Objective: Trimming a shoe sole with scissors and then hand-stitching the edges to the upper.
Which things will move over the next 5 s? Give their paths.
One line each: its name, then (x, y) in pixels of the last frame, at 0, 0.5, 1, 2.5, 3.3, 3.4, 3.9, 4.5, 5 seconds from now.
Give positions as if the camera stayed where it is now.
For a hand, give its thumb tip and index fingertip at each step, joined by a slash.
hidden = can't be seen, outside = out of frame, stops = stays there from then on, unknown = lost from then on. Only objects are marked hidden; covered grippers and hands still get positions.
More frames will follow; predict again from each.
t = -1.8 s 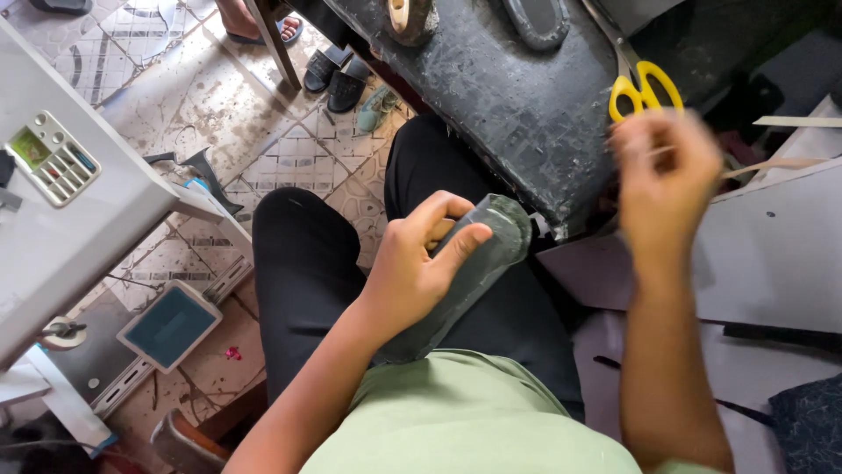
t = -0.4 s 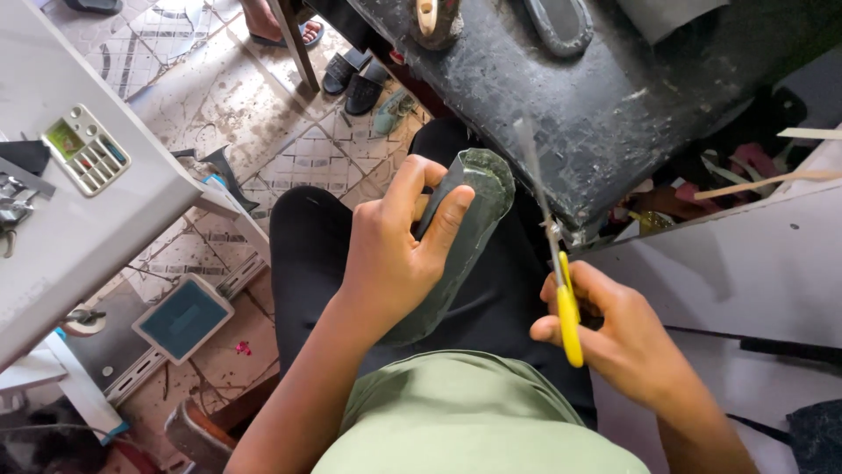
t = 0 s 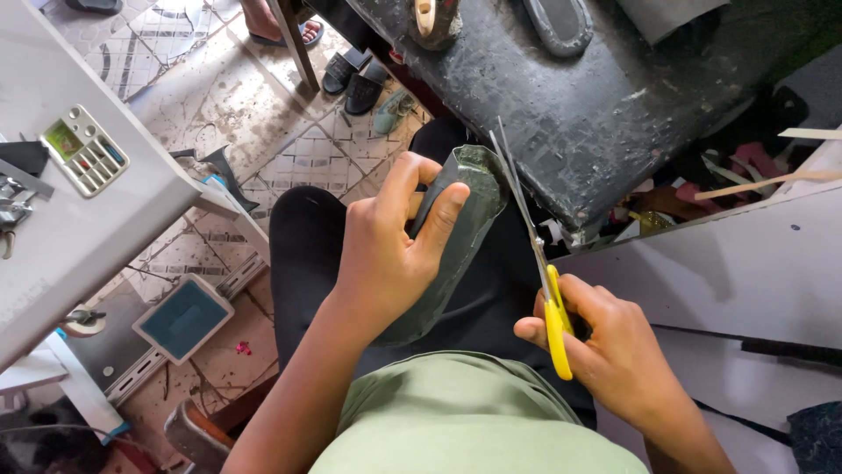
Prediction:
yellow-handled scissors: (538, 245) (537, 242) (539, 246) (543, 249) (557, 244) (585, 238) (563, 245) (554, 253) (555, 257)
dark grey leather-wrapped shoe sole: (441, 248) (438, 245) (442, 243) (446, 245) (440, 246) (434, 245) (409, 231) stops
left hand: (465, 188)/(438, 187) (463, 187)/(435, 185) (470, 190)/(443, 187) (470, 199)/(445, 192) (468, 200)/(448, 188) (469, 199)/(448, 186) (473, 200)/(457, 165) stops
right hand: (516, 322)/(549, 312) (527, 319)/(553, 314) (506, 337)/(548, 316) (519, 321)/(556, 309) (535, 313)/(567, 317) (553, 313)/(574, 310) (534, 326)/(581, 309) (534, 331)/(575, 309) (539, 329)/(579, 323)

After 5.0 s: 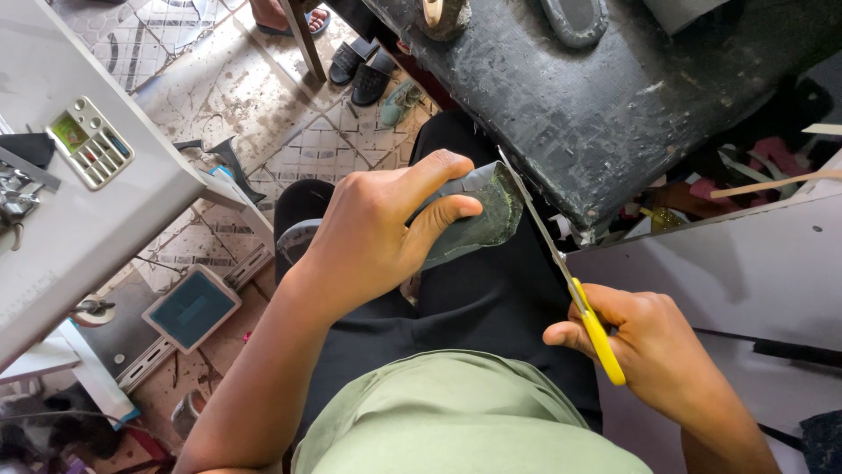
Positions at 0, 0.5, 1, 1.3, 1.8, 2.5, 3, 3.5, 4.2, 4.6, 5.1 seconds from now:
yellow-handled scissors: (562, 259) (606, 244) (576, 258) (577, 262) (576, 265) (579, 265) (583, 273) (620, 269) (571, 281) (570, 278) (659, 121)
dark grey leather-wrapped shoe sole: (405, 233) (401, 229) (412, 244) (418, 252) (418, 250) (418, 254) (430, 268) (432, 268) (431, 276) (428, 275) (430, 256)
left hand: (479, 208)/(464, 171) (475, 207)/(463, 168) (484, 228)/(484, 187) (488, 236)/(494, 199) (492, 243)/(495, 203) (495, 245)/(500, 211) (504, 262)/(509, 236) (504, 255)/(507, 234) (508, 273)/(510, 251) (506, 272)/(507, 248) (502, 243)/(496, 204)
right hand: (545, 332)/(587, 327) (567, 330)/(600, 317) (554, 340)/(593, 295) (558, 345)/(603, 300) (558, 344)/(603, 313) (568, 340)/(613, 310) (570, 370)/(617, 322) (627, 380)/(604, 333) (566, 370)/(606, 327) (568, 355)/(604, 323) (636, 196)/(654, 190)

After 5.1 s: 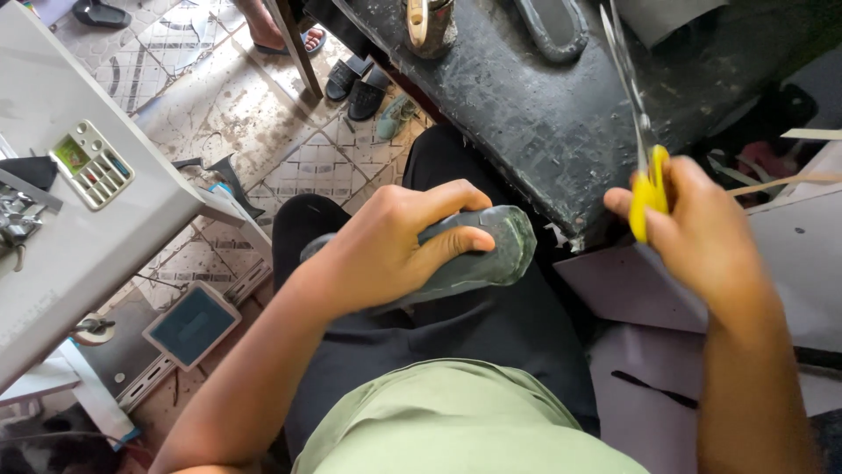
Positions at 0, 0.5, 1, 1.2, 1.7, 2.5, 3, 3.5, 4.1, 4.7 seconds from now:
yellow-handled scissors: (643, 126) (602, 81) stops
dark grey leather-wrapped shoe sole: (421, 261) (440, 286) (432, 298) (432, 300) (434, 299) (435, 306) (441, 312) (431, 315) (437, 316) (415, 316)
left hand: (490, 246)/(484, 209) (505, 273)/(500, 235) (512, 291)/(507, 250) (514, 295)/(508, 255) (499, 264)/(488, 242) (508, 293)/(495, 261) (502, 297)/(492, 263) (501, 317)/(489, 275) (493, 305)/(474, 282) (490, 317)/(476, 291)
right hand: (625, 199)/(642, 193) (555, 215)/(555, 199) (532, 270)/(522, 252) (527, 271)/(523, 252) (635, 196)/(615, 200) (513, 251)/(513, 252) (518, 268)/(507, 253) (499, 280)/(508, 269) (507, 290)/(521, 267) (505, 284)/(503, 264)

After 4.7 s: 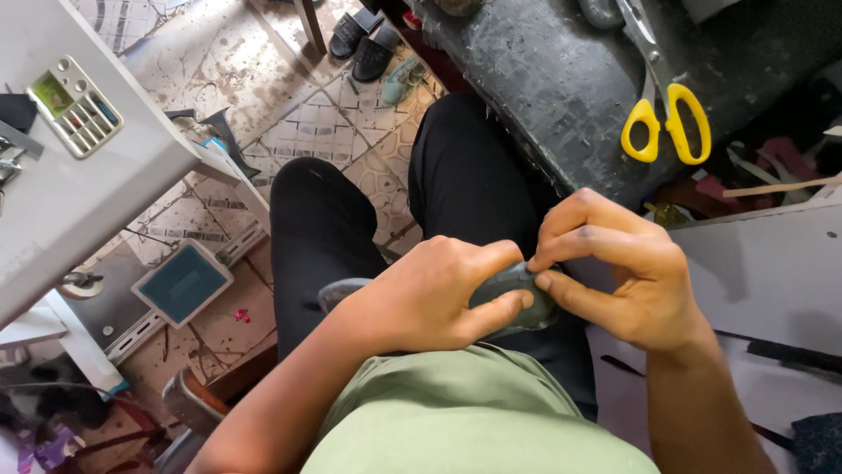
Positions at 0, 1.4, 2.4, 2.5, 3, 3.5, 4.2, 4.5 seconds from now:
yellow-handled scissors: (655, 59) (655, 59) (655, 59) (655, 59) (655, 59) (655, 59) (671, 73) (684, 118)
dark grey leather-wrapped shoe sole: (442, 303) (461, 299) (454, 299) (453, 299) (459, 303) (485, 293) (460, 290) (464, 293)
left hand: (525, 308)/(508, 279) (511, 272)/(495, 269) (519, 277)/(507, 249) (520, 279)/(510, 256) (522, 277)/(517, 262) (537, 257)/(533, 227) (499, 249)/(510, 222) (499, 250)/(503, 224)
right hand: (543, 275)/(545, 254) (530, 265)/(521, 248) (526, 254)/(526, 253) (526, 257)/(529, 255) (528, 256)/(535, 253) (609, 244)/(532, 190) (664, 136)/(714, 127) (690, 189)/(726, 170)

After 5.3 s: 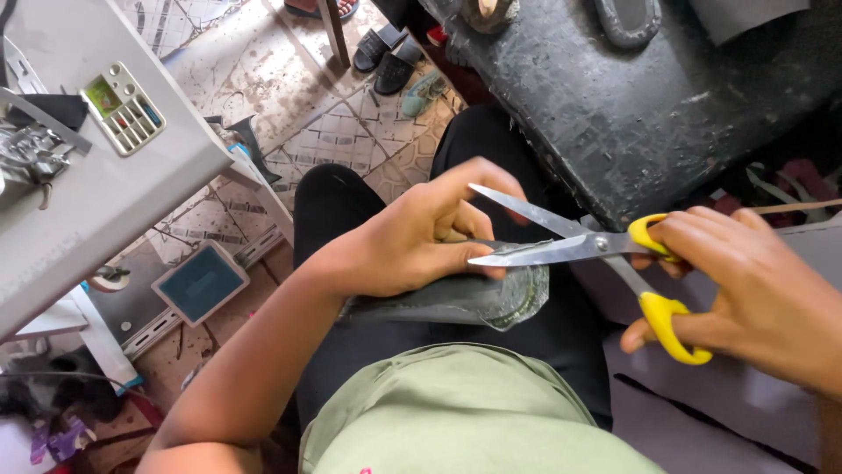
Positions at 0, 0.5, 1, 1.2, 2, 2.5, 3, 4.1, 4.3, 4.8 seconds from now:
yellow-handled scissors: (600, 245) (602, 254) (595, 255) (611, 242) (543, 268) (526, 276) (528, 265) (561, 195) (546, 205) (561, 234)
dark grey leather-wrapped shoe sole: (442, 287) (425, 285) (420, 283) (416, 269) (434, 281) (436, 286) (438, 278) (439, 276) (432, 294) (417, 273)
left hand: (496, 255)/(513, 209) (480, 275)/(514, 124) (485, 294)/(527, 131) (486, 249)/(500, 172) (521, 216)/(540, 187) (506, 217)/(495, 227) (515, 219)/(518, 197) (497, 203)/(484, 162) (499, 233)/(485, 216) (460, 272)/(464, 254)
right hand: (627, 347)/(641, 251) (644, 339)/(658, 259) (633, 331)/(650, 254) (681, 305)/(662, 246) (610, 337)/(534, 323) (594, 346)/(522, 336) (578, 337)/(520, 324) (517, 272)/(529, 251) (503, 286)/(516, 261) (569, 300)/(592, 237)

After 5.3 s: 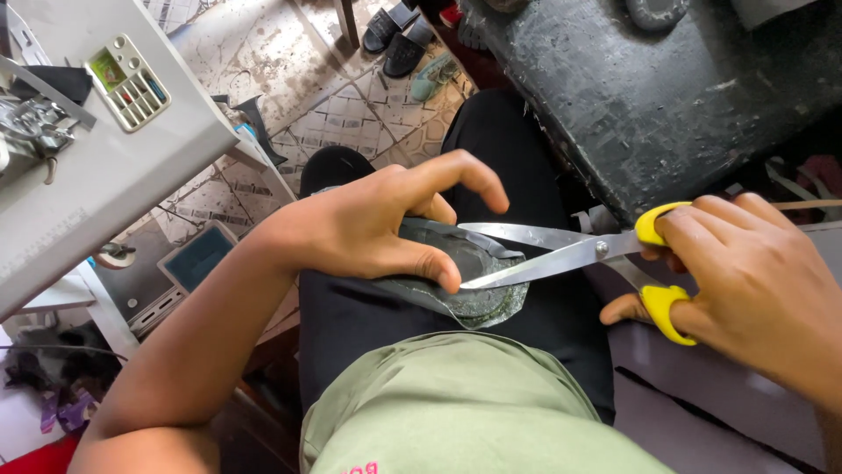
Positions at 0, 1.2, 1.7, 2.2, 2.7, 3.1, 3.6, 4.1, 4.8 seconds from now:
yellow-handled scissors: (601, 248) (594, 249) (598, 254) (689, 172) (693, 101) (655, 85) stops
dark grey leather-wrapped shoe sole: (421, 263) (420, 268) (425, 269) (429, 250) (466, 226) (499, 242) (485, 265) (486, 282) (475, 298)
left hand: (463, 293)/(494, 203) (453, 316)/(513, 161) (455, 318)/(516, 168) (474, 292)/(503, 174) (530, 234)/(521, 182) (552, 241)/(542, 200) (554, 272)/(549, 235) (538, 277)/(529, 249) (527, 289)/(523, 266)
right hand: (626, 306)/(664, 249) (663, 280)/(668, 253) (615, 282)/(663, 254) (631, 264)/(702, 218) (725, 159)/(757, 104) (686, 144)/(679, 132) (564, 247)/(565, 226) (569, 253)/(561, 234) (551, 278)/(557, 265)

